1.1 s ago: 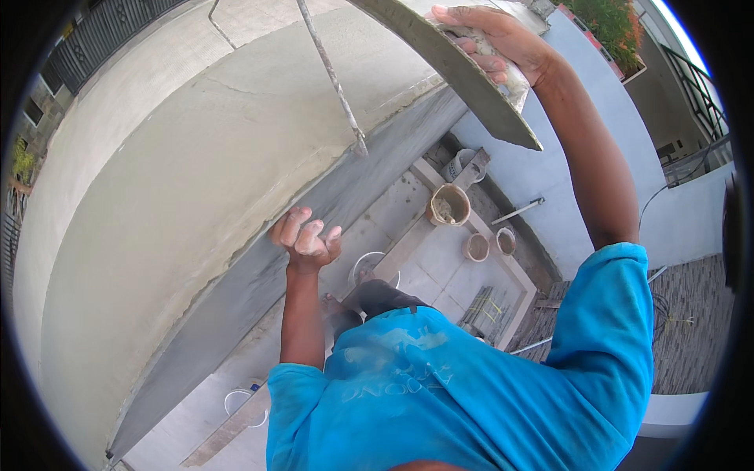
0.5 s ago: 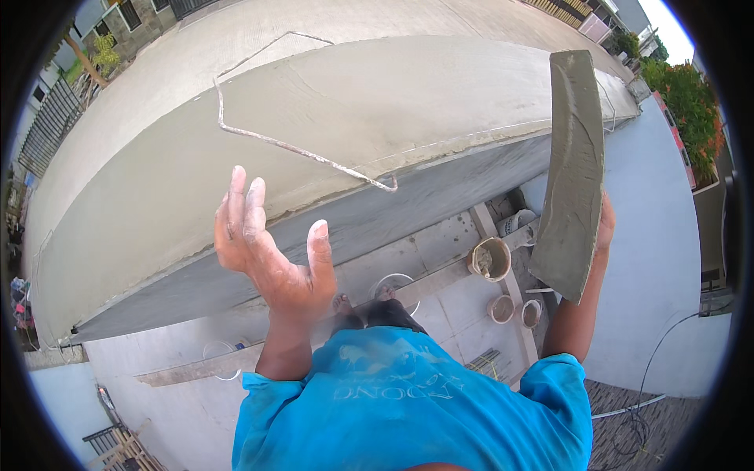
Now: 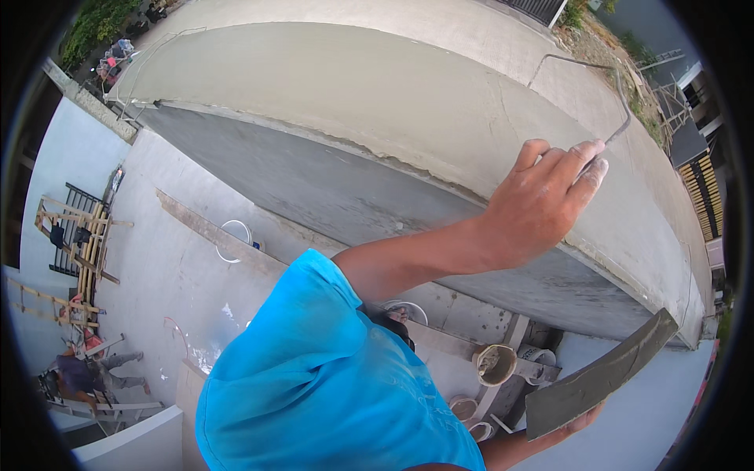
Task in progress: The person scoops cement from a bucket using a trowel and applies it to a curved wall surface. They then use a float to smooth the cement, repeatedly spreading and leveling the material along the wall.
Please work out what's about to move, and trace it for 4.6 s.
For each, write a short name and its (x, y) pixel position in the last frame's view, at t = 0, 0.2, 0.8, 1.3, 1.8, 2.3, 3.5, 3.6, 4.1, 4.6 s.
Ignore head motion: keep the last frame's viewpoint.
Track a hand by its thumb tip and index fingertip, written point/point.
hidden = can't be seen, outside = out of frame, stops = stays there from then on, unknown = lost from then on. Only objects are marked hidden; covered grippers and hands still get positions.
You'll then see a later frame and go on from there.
rectangular plastering float: (603, 379) (617, 357) (622, 304) (287, 102) (244, 156) (544, 162) (187, 69) (186, 68) (611, 204) (583, 185)
bent metal rod clamp: (620, 88) (621, 132) (594, 121) stops
left hand: (570, 194)/(594, 164) (582, 221)/(602, 203) (253, 128)/(224, 112) (228, 117)/(186, 104) (229, 117)/(182, 104) (220, 116)/(185, 106) (229, 126)/(190, 91) (227, 128)/(191, 94) (224, 114)/(187, 95) (211, 118)/(181, 98)
right hand: (605, 381)/(602, 365) (611, 344)/(606, 330) (568, 250)/(564, 242) (307, 100)/(332, 85) (272, 137)/(301, 126) (552, 133)/(559, 162) (212, 24)/(234, 25) (207, 17)/(233, 12) (647, 157)/(629, 167) (590, 150)/(596, 171)

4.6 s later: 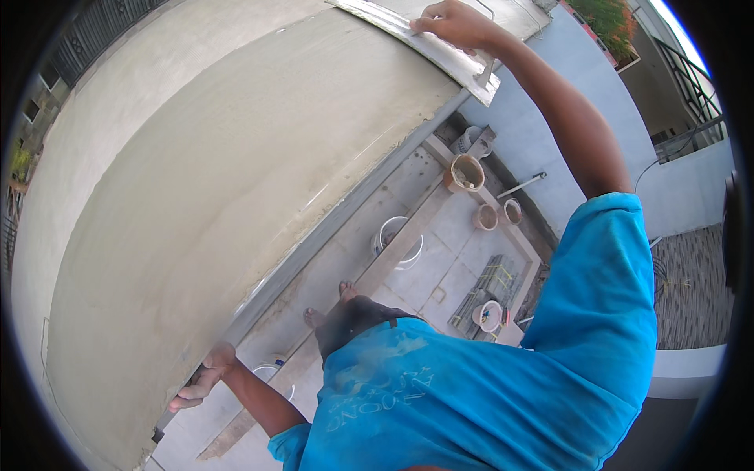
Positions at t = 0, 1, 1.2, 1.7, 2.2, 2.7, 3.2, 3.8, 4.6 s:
rectangular plastering float: (424, 45) (407, 60) (351, 97) (167, 305) (142, 413) (247, 237) (149, 356) (201, 435) (134, 394)
bent metal rod clamp: (46, 365) (46, 365) (46, 365) (46, 365) (46, 365) (87, 398) (74, 394) (89, 409) (97, 402)
left hand: (201, 358)/(172, 391) (218, 364)/(184, 392) (230, 368)/(197, 391) (266, 361)/(244, 373) (256, 357)/(241, 360) (206, 456)/(191, 436) outside outside outside
right hand: (411, 23)/(418, 28) (386, 30)/(400, 40) (333, 57)/(335, 70) (108, 279)/(146, 256) (111, 390)/(113, 359) (272, 244)/(220, 202) (154, 393)/(153, 329) (196, 436)/(178, 398) (101, 384)/(109, 374)

